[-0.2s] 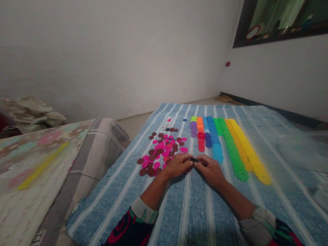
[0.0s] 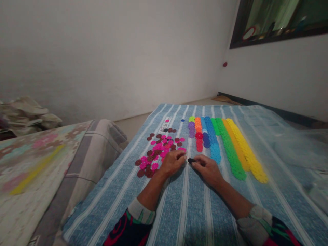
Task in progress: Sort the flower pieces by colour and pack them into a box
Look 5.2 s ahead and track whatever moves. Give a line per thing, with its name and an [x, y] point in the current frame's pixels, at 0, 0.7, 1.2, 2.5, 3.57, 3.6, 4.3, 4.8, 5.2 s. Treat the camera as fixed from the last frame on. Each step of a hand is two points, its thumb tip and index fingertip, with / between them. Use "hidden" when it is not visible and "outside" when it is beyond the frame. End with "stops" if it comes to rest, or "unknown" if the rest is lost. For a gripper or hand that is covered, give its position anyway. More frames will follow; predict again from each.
black flower piece: [170, 141] [170, 141] hidden [191, 160] hidden hidden hidden hidden hidden
black flower piece: hidden hidden hidden hidden hidden hidden [164, 136] [175, 144] [191, 156]
left hand: [185, 158]/[187, 159] [174, 152]/[171, 153] [171, 141]/[166, 142] [190, 162]/[190, 161] [163, 139]/[164, 139] [163, 138]/[164, 139] [163, 137]/[164, 138] [174, 144]/[174, 145] [191, 156]/[191, 157]

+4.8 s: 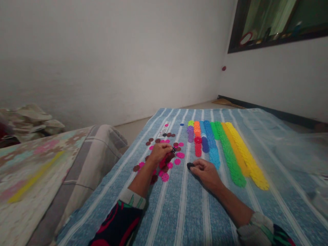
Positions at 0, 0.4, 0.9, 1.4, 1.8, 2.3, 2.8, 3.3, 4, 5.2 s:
black flower piece: [174, 150] [189, 161] hidden hidden hidden hidden hidden hidden hidden hidden
black flower piece: [165, 135] [165, 135] [165, 135] [165, 135] [164, 135] [177, 144] [189, 162] hidden hidden hidden
blue-violet flower piece: [182, 124] [182, 124] [182, 124] [182, 124] [182, 124] [182, 124] [182, 124] [182, 124] hidden [194, 137]
left hand: [172, 149]/[173, 150] [189, 161]/[189, 162] [190, 165]/[191, 166] [159, 137]/[162, 137] [164, 137]/[164, 135] [175, 145]/[177, 146] [188, 166]/[188, 168] [183, 149]/[185, 150] [181, 127]/[181, 126] [193, 140]/[195, 142]

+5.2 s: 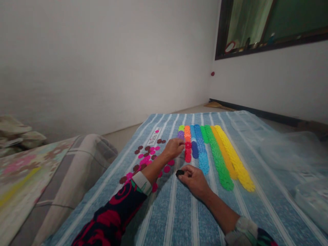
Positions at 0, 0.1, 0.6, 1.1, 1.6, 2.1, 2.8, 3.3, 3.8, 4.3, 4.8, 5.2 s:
stack of black flower pieces: [180, 173] [180, 174] [180, 178] [180, 179] [180, 177] [178, 179] [177, 178] [176, 178] stops
left hand: [183, 146]/[185, 148] [173, 149]/[175, 151] [170, 186]/[170, 180] [173, 187]/[175, 183] [176, 185]/[178, 177] [176, 182]/[181, 178] stops
right hand: [180, 176]/[180, 175] [180, 177]/[180, 176] [182, 181]/[183, 178] [182, 181]/[184, 177] [182, 180]/[184, 177] [181, 182]/[181, 179] [180, 181]/[177, 173] [179, 181]/[176, 172] [178, 184]/[174, 174] [179, 182]/[176, 177] stops

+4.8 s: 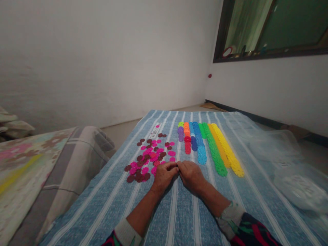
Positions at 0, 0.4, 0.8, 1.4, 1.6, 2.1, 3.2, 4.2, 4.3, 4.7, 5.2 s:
stack of black flower pieces: [177, 165] [177, 166] [177, 166] [182, 164] [189, 154] [195, 147] [196, 148] [194, 152] stops
left hand: [179, 169]/[181, 166] [179, 169]/[180, 166] [179, 169]/[181, 167] [181, 165]/[182, 166] [188, 156]/[189, 156] [193, 150]/[194, 150] [192, 149]/[194, 147] [152, 149]/[154, 149] [151, 149]/[153, 150] [153, 152]/[155, 155] [155, 153]/[157, 150]
right hand: [180, 168]/[178, 168] [180, 168]/[178, 168] [180, 169]/[178, 169] [192, 177]/[189, 171] [203, 179]/[202, 181] [204, 176]/[202, 179] [204, 176]/[202, 177] [201, 175]/[200, 178] [199, 175]/[197, 178] [188, 174]/[186, 175] [189, 174]/[187, 175]

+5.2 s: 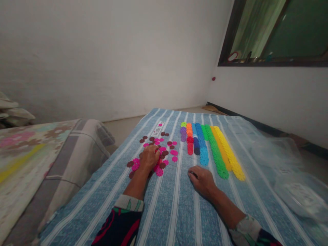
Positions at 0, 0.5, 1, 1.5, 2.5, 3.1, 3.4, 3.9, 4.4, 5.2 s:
left hand: [158, 151]/[160, 148] [161, 155]/[162, 156] [149, 149]/[150, 149] [138, 153]/[139, 154] [144, 155]/[144, 155] [158, 159]/[160, 161] [158, 157]/[159, 161] [158, 157]/[158, 160] [163, 164]/[163, 164] [162, 166]/[162, 166]

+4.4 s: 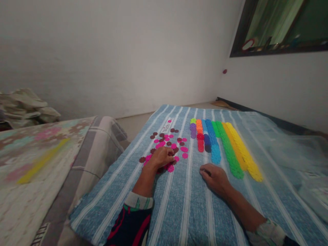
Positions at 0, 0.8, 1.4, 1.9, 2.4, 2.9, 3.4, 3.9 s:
bunch of brown flower pieces: [172, 154] [172, 155] [169, 163] [173, 164] [172, 149] [176, 149] stops
left hand: [173, 159]/[174, 159] [173, 161]/[172, 161] [171, 169]/[169, 167] [173, 165]/[173, 165] [172, 151]/[171, 154] [175, 150]/[172, 152] stops

